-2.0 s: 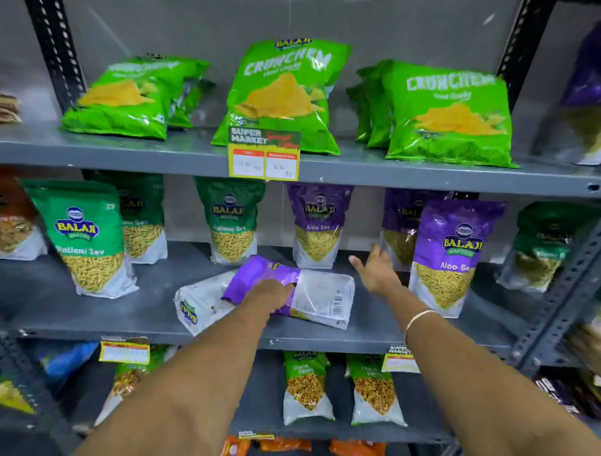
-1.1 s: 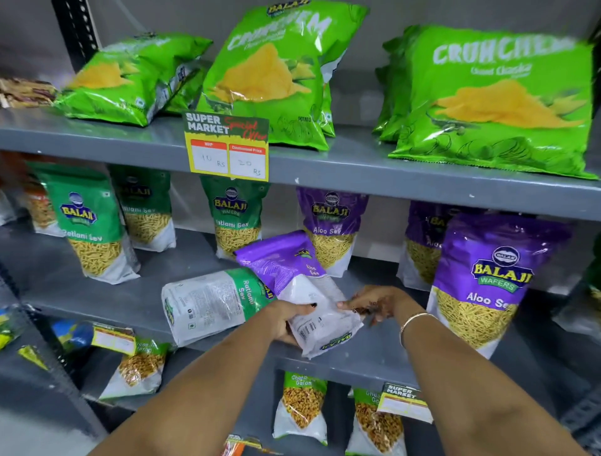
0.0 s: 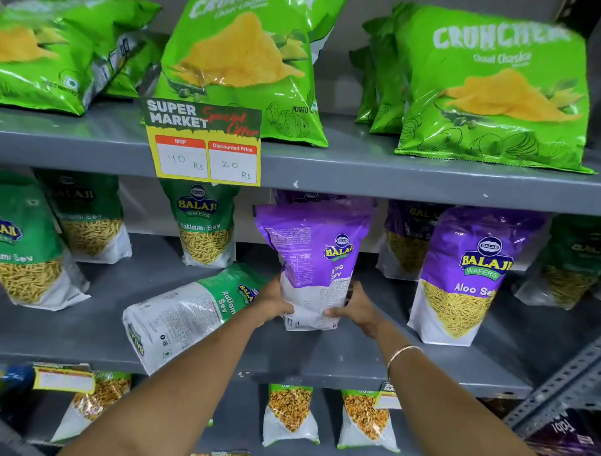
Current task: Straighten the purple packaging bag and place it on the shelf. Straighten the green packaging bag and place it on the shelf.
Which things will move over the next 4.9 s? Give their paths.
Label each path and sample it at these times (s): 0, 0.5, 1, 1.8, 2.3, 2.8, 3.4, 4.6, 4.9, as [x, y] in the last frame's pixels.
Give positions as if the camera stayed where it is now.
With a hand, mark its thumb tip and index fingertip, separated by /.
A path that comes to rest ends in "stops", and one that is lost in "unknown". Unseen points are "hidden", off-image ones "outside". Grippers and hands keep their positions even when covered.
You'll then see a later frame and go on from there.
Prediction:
green Balaji Ratlami Sev bag: [191, 315] [191, 315] [191, 315] [191, 315] [191, 315] [198, 310] [179, 317] [173, 248] [166, 257]
left hand: [293, 312]/[292, 281] [305, 313]/[301, 284] [293, 305]/[288, 282] [303, 307]/[294, 280] [299, 306]/[290, 280] [253, 295]/[239, 275] [171, 304]/[172, 319] [154, 298]/[159, 266] [142, 289]/[144, 282]
right hand: [326, 320]/[339, 291] [331, 320]/[328, 296] [329, 313]/[330, 291] [351, 284]/[349, 283] [351, 280]/[353, 278] [334, 334]/[345, 345] [195, 313]/[191, 328] [188, 277]/[213, 267] [197, 286]/[194, 285]

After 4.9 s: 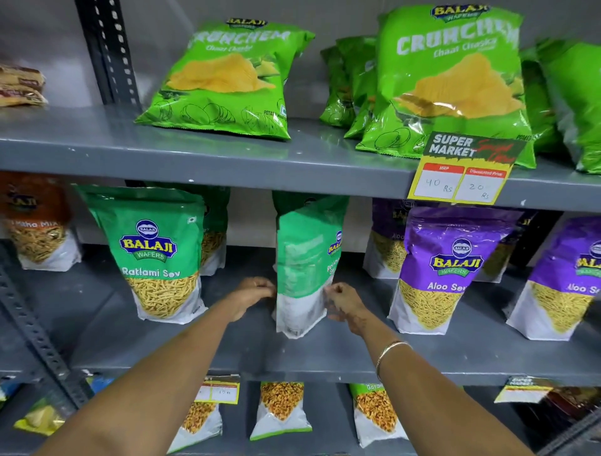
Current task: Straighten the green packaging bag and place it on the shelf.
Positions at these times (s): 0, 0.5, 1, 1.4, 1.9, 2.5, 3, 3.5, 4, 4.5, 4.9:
green Balaji Ratlami Sev bag: [306, 268] [311, 271] [314, 263] [317, 262] [318, 260] [318, 260] [318, 260] [318, 260] [318, 260] [316, 264] [321, 283]
green Balaji Ratlami Sev bag: [153, 254] [153, 254] [153, 254] [153, 254] [153, 254] [168, 260] [157, 279] [153, 283] [134, 288] stops
left hand: [274, 300]/[278, 292] [295, 309]/[284, 274] [287, 303]/[280, 282] [295, 298]/[281, 280] [212, 324]/[194, 338] [151, 327]/[140, 305] [137, 353]/[125, 320] [125, 367]/[118, 336] [265, 340]/[252, 322] [305, 316]/[278, 296] [296, 345]/[276, 315]
right hand: [324, 295]/[321, 294] [299, 324]/[316, 291] [327, 306]/[329, 272] [324, 303]/[324, 273] [263, 340]/[280, 345] [160, 317]/[180, 289] [148, 343]/[172, 309] [151, 346]/[189, 303] [322, 326]/[352, 309] [315, 312]/[324, 289] [322, 336]/[333, 305]

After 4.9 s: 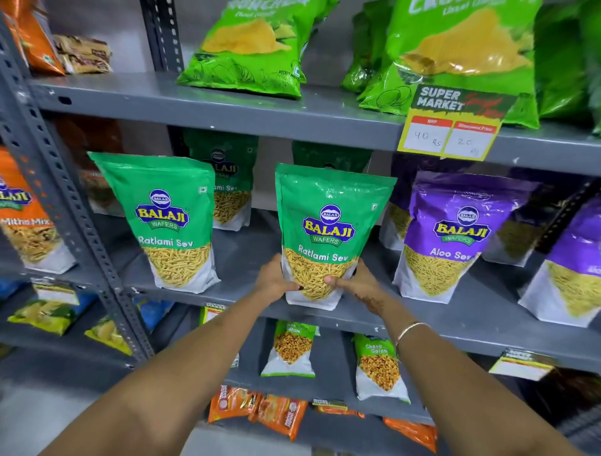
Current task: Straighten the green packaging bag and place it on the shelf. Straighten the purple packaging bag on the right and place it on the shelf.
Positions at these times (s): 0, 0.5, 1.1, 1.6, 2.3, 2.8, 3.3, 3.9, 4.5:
purple Balaji Aloo Sev bag: [451, 237] [451, 237] [451, 237] [451, 237] [461, 260] stops
green Balaji Ratlami Sev bag: [326, 237] [321, 240] [309, 244] stops
purple Balaji Aloo Sev bag: [571, 268] [571, 268] [571, 268] [571, 268] [571, 268] [571, 268] [571, 268] outside outside
left hand: [299, 289]/[286, 264] [294, 292]/[283, 267] [287, 312]/[275, 307] [418, 291]/[392, 266] [446, 315]/[414, 293] [439, 314]/[411, 290] [515, 333]/[506, 347] [564, 309]/[561, 289] [593, 335]/[580, 318]
right hand: [321, 281]/[337, 260] [320, 287]/[331, 264] [337, 295]/[366, 275] [458, 291]/[476, 273] [468, 311]/[465, 288] [466, 310]/[465, 289] [587, 319]/[593, 309] [595, 315]/[583, 292] outside

